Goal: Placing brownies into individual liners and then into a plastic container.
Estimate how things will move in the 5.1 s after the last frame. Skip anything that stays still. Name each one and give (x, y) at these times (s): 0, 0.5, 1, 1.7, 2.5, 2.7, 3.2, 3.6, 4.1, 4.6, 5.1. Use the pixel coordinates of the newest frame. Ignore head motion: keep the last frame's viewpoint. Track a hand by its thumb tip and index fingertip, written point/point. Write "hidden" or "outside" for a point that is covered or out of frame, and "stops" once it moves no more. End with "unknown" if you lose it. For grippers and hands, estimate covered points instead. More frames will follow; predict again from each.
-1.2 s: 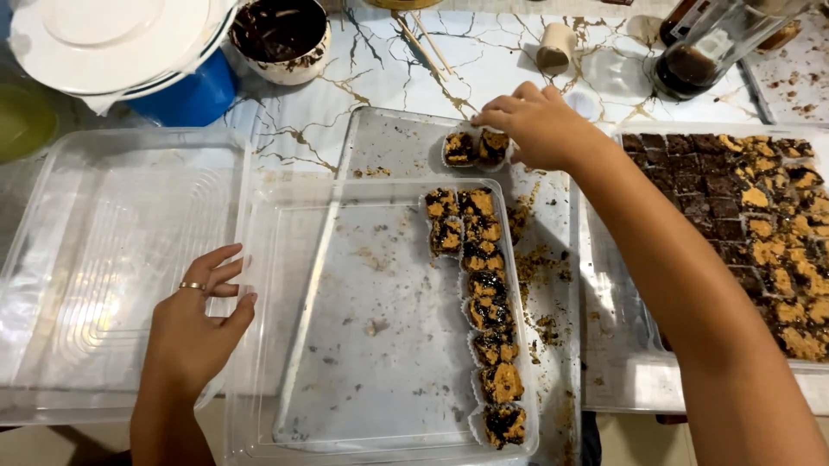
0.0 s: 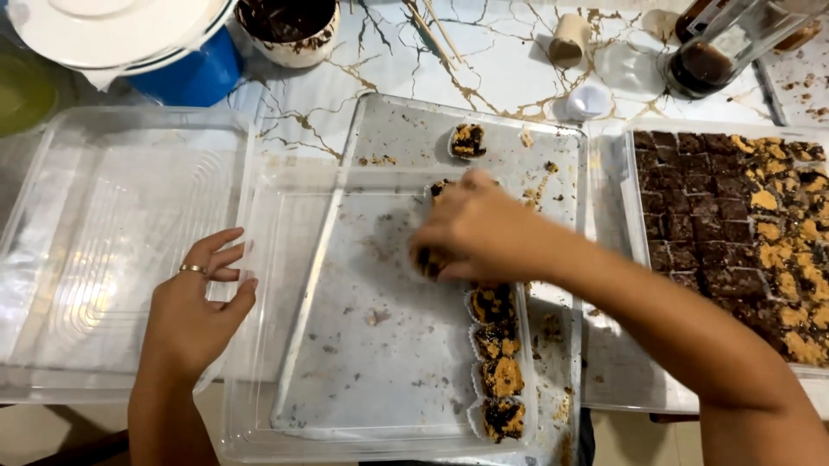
clear plastic container: (378, 311) (378, 311) (378, 311) (378, 311) (378, 311) (378, 311) (378, 311) (378, 311) (365, 276) (548, 235) (733, 225)
crumb-topped brownie in liner: (433, 261) (454, 277) (456, 261) (456, 261) (456, 261) (456, 261) (456, 261) (456, 261) (456, 261) (643, 153) outside
crumb-topped brownie in liner: (466, 141) (466, 141) (466, 141) (479, 138) hidden hidden hidden (475, 308) (475, 308) (658, 230) (826, 263)
left hand: (253, 284)/(235, 233) (251, 285)/(234, 232) (251, 285)/(233, 234) (249, 285)/(229, 236) (249, 284)/(231, 233) (250, 284)/(233, 232) (254, 286)/(235, 235) (257, 285)/(233, 265) (224, 258)/(213, 249) (391, 194)/(376, 179) (634, 135)/(624, 122)
right hand: (444, 271)/(417, 248) (461, 283)/(437, 277) (502, 121)/(449, 118) (483, 151)/(467, 121) (466, 341)/(445, 333) (476, 339)/(433, 326) (425, 393)/(396, 315) (506, 396)/(488, 302) outside outside outside

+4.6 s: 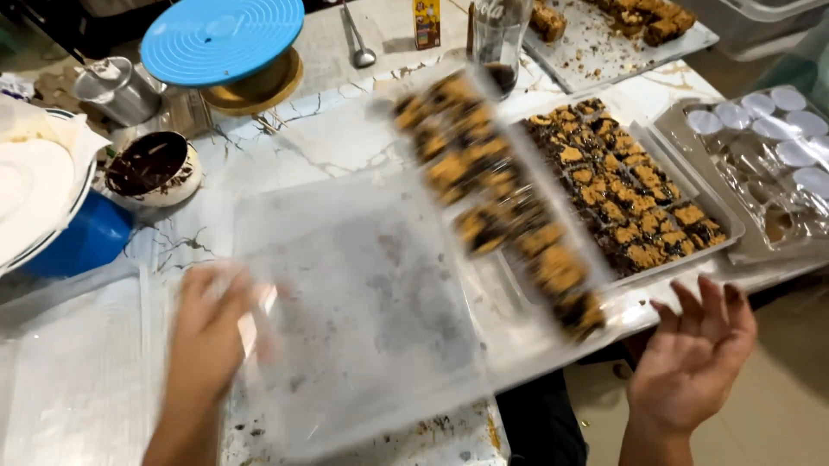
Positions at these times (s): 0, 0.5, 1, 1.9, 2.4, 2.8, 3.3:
clear plastic container: (408, 265) (577, 196) (584, 186) (573, 193) (596, 195) (580, 199) (578, 196)
crumb-topped brownie in liner: (447, 175) (632, 162) (653, 163) (645, 174) (654, 166) (645, 169) (645, 161)
crumb-topped brownie in liner: (482, 229) (640, 202) (649, 197) (637, 211) (659, 206) (647, 209) (643, 206)
left hand: (251, 284)/(239, 275) (455, 159)/(446, 152) (495, 125)/(485, 117) (488, 119)/(487, 132) (486, 143)/(476, 160) (506, 105)/(493, 127) (516, 108)/(479, 140)
right hand: (743, 339)/(733, 301) (819, 328)/(814, 275) (807, 352)/(820, 298) (777, 296)/(763, 273) (782, 316)/(731, 255) (804, 260)/(735, 250) (762, 193)/(732, 206)

